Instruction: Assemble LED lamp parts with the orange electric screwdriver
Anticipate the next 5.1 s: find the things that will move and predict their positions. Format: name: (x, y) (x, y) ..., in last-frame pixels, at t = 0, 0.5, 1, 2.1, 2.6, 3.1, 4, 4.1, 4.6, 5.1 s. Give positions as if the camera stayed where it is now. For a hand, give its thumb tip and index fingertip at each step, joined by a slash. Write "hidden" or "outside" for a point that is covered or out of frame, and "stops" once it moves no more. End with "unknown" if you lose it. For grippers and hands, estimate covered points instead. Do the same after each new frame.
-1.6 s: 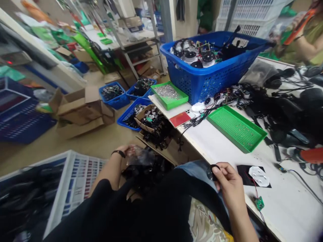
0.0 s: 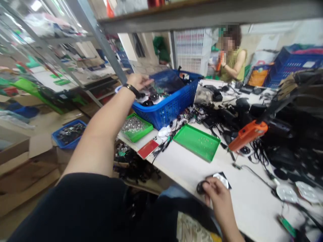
orange electric screwdriver: (247, 136) (247, 136) (247, 136) (222, 120) (220, 122) (246, 118) (271, 192) (266, 191) (255, 188) (250, 186)
empty clear plastic sheet: (164, 82) (163, 96) (163, 96) hidden hidden hidden hidden hidden hidden hidden
black perforated disc: (202, 188) (214, 184) (213, 184) (191, 165) (191, 165) (194, 166) (223, 179) stops
left hand: (151, 64)/(147, 69) (209, 198)/(214, 177) (217, 198)/(219, 179) (194, 172)/(194, 159) (194, 172)/(193, 159) (196, 174)/(197, 161) (226, 188)/(227, 174) stops
right hand: (202, 179)/(204, 183) (219, 183)/(214, 172) (218, 183)/(216, 174) (206, 120)/(208, 121) (205, 122)/(208, 123) (224, 117)/(230, 111) (267, 179)/(263, 170) (261, 180)/(257, 173) (246, 178)/(246, 172) (235, 174)/(238, 170)

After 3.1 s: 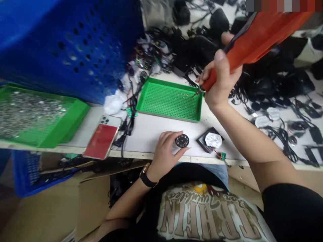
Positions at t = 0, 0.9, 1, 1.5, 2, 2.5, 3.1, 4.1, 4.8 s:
orange electric screwdriver: (252, 44) outside (322, 163) (311, 168) (308, 170) (309, 177) (304, 173) (273, 58) (273, 58)
black perforated disc: (182, 141) (217, 140) (217, 140) (217, 141) (217, 140) (217, 140) (217, 140) (257, 165) (250, 112)
white LED module with circuit board and cord: (213, 140) (213, 143) (213, 143) (213, 144) (213, 144) (214, 144) (214, 143) (255, 163) (247, 114)
white LED module with circuit board and cord: (262, 122) (262, 122) (262, 122) (262, 122) (262, 122) (262, 122) (262, 122) (262, 122) (271, 126)
left hand: (188, 148)/(184, 135) (220, 147)/(221, 134) (220, 147)/(221, 134) (220, 146)/(222, 135) (221, 146)/(222, 135) (220, 145)/(222, 134) (222, 145)/(220, 135) (262, 173)/(266, 150) (246, 122)/(258, 108)
right hand: (220, 47)/(224, 33) outside/(312, 131) (320, 152)/(302, 138) (292, 155)/(286, 143) (268, 152)/(273, 145) (280, 160)/(272, 153) (274, 155)/(266, 151) (246, 185)/(249, 157) (263, 130)/(275, 120)

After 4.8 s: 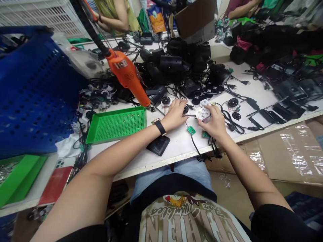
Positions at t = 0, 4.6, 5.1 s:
white LED module with circuit board and cord: (203, 113) (160, 145) (160, 145)

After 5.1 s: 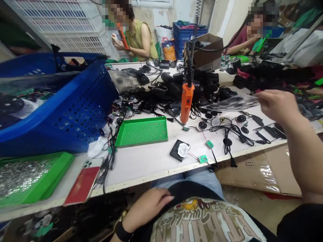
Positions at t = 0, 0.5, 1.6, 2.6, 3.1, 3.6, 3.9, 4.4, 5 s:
orange electric screwdriver: (187, 102) (187, 102) (187, 102) (187, 102) (187, 102) (187, 102) (187, 102) (183, 94) (169, 95)
plastic sheet of black discs: (232, 104) (193, 143) (150, 144) (138, 91) (140, 110) stops
black perforated disc: hidden hidden hidden (187, 147) (179, 150) (185, 161) (186, 151) (184, 162) (157, 158)
left hand: (172, 196)/(171, 199) (177, 192)/(175, 181) (137, 176)/(138, 175) (106, 105)/(104, 109) (147, 142)/(145, 136) (188, 168)/(184, 154) (190, 157)/(186, 146) (189, 170)/(183, 156) (161, 162)/(154, 152)
right hand: (259, 98)/(253, 97) (203, 184)/(193, 183) (133, 175)/(132, 174) (192, 144)/(193, 147) (183, 147)/(186, 154) (189, 157)/(191, 163) (201, 146)/(201, 143) (163, 109)/(169, 99) (143, 104)/(147, 105)

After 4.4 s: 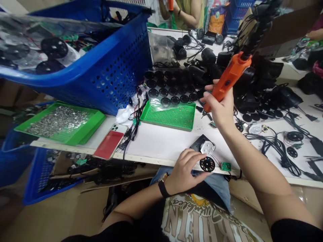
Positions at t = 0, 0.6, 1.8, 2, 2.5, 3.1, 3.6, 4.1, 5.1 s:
orange electric screwdriver: (227, 81) (185, 75) (230, 142) (236, 151) (242, 158) (297, 162) (295, 162) (288, 161) (266, 152)
black perforated disc: (207, 163) (177, 146) (192, 159) (193, 162) (195, 161) (212, 148) (211, 149) stops
left hand: (211, 174)/(208, 156) (181, 153)/(176, 140) (193, 172)/(190, 151) (196, 172)/(193, 154) (196, 170)/(198, 157) (213, 155)/(213, 143) (212, 155)/(213, 144) (211, 154)/(214, 143) (211, 153)/(211, 143)
right hand: (204, 94)/(215, 83) (182, 81)/(183, 84) (242, 135)/(228, 128) (250, 141)/(232, 135) (241, 140)/(229, 139) (308, 153)/(289, 143) (273, 152)/(263, 143) (262, 153)/(258, 142) (242, 142)/(240, 138)

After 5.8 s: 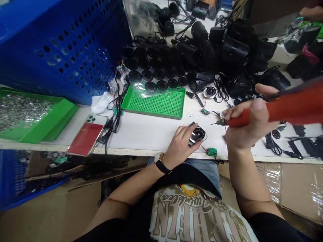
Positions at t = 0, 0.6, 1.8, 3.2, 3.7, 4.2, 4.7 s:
orange electric screwdriver: (278, 110) (246, 63) stops
white LED module with circuit board and cord: (228, 115) (228, 115) (233, 111) (136, 137) (106, 48) (127, 75) hidden
white LED module with circuit board and cord: (195, 137) (215, 150) (236, 102) hidden (89, 22) (126, 64) (136, 67)
black perforated disc: (197, 134) (202, 150) (219, 99) hidden hidden hidden (137, 67)
left hand: (201, 141)/(200, 125) (208, 154)/(211, 141) (224, 104)/(227, 97) (163, 138)/(169, 123) (106, 53)/(112, 46) (135, 84)/(125, 68) (194, 141)/(203, 131)
right hand: (255, 99)/(258, 92) (220, 160)/(242, 143) (243, 124)/(238, 120) outside/(132, 180) (101, 176)/(102, 143) (230, 148)/(221, 141) (243, 115)/(244, 106)

